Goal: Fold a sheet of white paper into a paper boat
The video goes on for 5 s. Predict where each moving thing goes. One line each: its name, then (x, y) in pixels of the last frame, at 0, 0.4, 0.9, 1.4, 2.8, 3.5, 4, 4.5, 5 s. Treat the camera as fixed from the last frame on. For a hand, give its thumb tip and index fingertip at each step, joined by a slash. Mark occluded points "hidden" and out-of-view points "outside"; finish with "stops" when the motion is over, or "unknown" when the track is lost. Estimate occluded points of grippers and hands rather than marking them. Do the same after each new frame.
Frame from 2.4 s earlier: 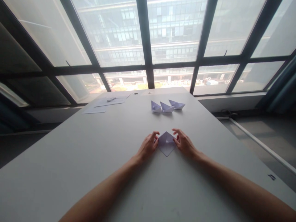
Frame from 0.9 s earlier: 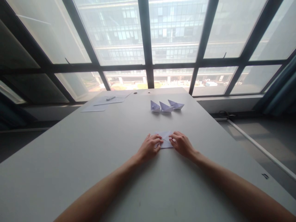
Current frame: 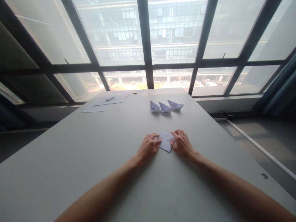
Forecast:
white paper boat: (166, 141) (165, 145) (166, 142) (165, 140) (164, 136) (163, 135) (165, 141) (163, 141) (166, 138)
left hand: (159, 143)/(163, 141) (162, 147)/(169, 140) (167, 153)/(168, 140) (163, 146)/(157, 135) (159, 137)/(157, 133) (157, 136)/(159, 136) (164, 146)/(166, 137) (165, 150)/(165, 136) (165, 147)/(165, 137)
right hand: (172, 140)/(170, 135) (166, 144)/(163, 135) (167, 143)/(168, 132) (171, 140)/(173, 131) (170, 136)/(171, 126) (171, 136)/(167, 135) (168, 142)/(166, 142) (162, 150)/(164, 136) (167, 143)/(170, 133)

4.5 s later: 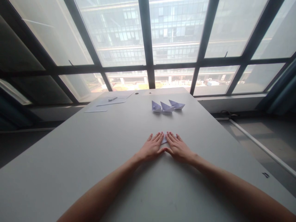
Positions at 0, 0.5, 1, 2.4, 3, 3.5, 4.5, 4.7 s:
left hand: (167, 149)/(166, 135) (166, 146)/(166, 136) (164, 146)/(164, 137) (160, 137)/(161, 139) (165, 145)/(165, 134) (165, 145)/(164, 135) (168, 150)/(166, 136) (167, 150)/(167, 136)
right hand: (163, 149)/(165, 135) (168, 142)/(172, 133) (170, 142)/(169, 138) (167, 145)/(163, 140) (166, 146)/(162, 138) (165, 147)/(163, 136) (166, 147)/(166, 134) (166, 146)/(167, 135)

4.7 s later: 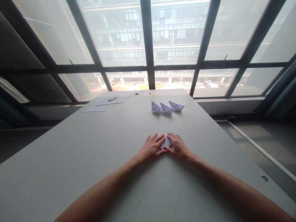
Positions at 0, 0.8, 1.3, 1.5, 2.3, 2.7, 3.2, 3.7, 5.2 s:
white paper boat: (166, 142) (166, 149) (164, 138) (161, 134) (165, 144) (165, 141) (165, 141) (163, 138) (164, 145)
left hand: (166, 152)/(166, 137) (167, 144)/(163, 148) (158, 134)/(158, 138) (150, 129)/(151, 130) (163, 139)/(157, 128) (164, 141)/(164, 134) (163, 138)/(162, 133) (163, 139)/(160, 129) (162, 142)/(165, 132)
right hand: (165, 148)/(166, 137) (166, 141)/(170, 146) (171, 134)/(174, 140) (174, 132)/(174, 134) (166, 142)/(168, 145) (165, 140)/(166, 144) (163, 145)/(165, 144) (164, 144)/(164, 144) (166, 140)/(166, 138)

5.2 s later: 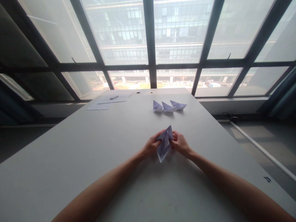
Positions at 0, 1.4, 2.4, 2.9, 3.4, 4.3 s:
white paper boat: (165, 144) (166, 140) (165, 140) (184, 123) (192, 110) (192, 108)
left hand: (163, 140)/(166, 130) (158, 133)/(159, 132) (154, 133)/(156, 131) (153, 137)/(154, 134) (153, 138)/(154, 136) (163, 146)/(162, 135)
right hand: (167, 139)/(167, 137) (171, 138)/(172, 132) (166, 138)/(170, 142) (187, 122)/(189, 125) (193, 109)/(195, 110) (170, 143)/(171, 134)

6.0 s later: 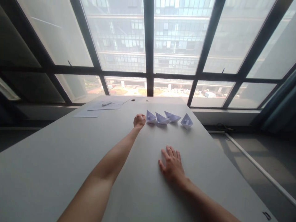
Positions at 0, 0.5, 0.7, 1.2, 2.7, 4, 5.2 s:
white paper boat: (151, 118) (147, 127) (157, 159) (157, 164) (166, 143) (152, 168) (105, 171)
left hand: (144, 117)/(146, 117) (148, 125)/(148, 124) (159, 147)/(160, 147) (150, 148)/(152, 148) (156, 150)/(153, 139) (136, 162)/(136, 149) (115, 171)/(118, 156)
right hand: (161, 160)/(162, 150) (164, 153)/(165, 145) (164, 152)/(163, 142) (165, 155)/(160, 154) (181, 140)/(181, 140) (169, 155)/(167, 144) (166, 121)/(166, 123)

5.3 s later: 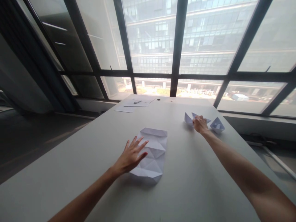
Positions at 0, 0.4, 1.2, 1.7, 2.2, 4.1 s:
white paper boat: (189, 120) (176, 139) (192, 159) (192, 155) (188, 151) (150, 148)
left hand: (147, 152)/(148, 142) (172, 137)/(170, 134) (180, 150)/(182, 143) (180, 145)/(181, 145) (174, 141)/(173, 141) (149, 172)/(152, 190)
right hand: (193, 122)/(193, 125) (181, 147)/(179, 149) (184, 143)/(183, 146) (203, 138)/(203, 141) (190, 145)/(188, 148) (156, 130)/(156, 130)

